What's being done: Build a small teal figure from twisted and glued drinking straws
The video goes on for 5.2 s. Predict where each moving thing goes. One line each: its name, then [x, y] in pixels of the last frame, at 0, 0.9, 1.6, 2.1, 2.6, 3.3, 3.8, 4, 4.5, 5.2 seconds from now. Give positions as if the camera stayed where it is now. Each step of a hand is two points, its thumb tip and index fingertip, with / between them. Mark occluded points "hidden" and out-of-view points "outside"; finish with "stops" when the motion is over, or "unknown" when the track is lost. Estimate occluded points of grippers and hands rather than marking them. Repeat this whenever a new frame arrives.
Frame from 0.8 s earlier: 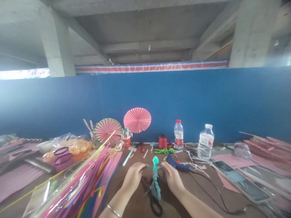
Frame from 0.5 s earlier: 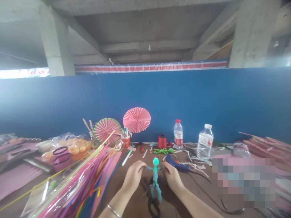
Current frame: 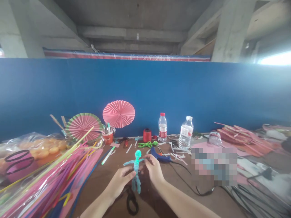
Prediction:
small teal stick figure: [136, 170] [131, 167] [132, 165] [131, 168] [130, 169] [133, 170] [138, 168] [140, 166] [132, 173] [132, 174]
left hand: [136, 171]/[140, 173] [133, 168]/[134, 168] [136, 167]/[137, 167] [135, 168]/[130, 167] unknown
right hand: [145, 159]/[144, 158] [133, 173]/[132, 180] [134, 167]/[128, 180] [133, 175]/[132, 175] [133, 174]/[132, 175] [133, 177]/[132, 176] [137, 168]/[138, 175] [139, 166]/[140, 174] [134, 176]/[133, 182] [134, 174]/[131, 182]

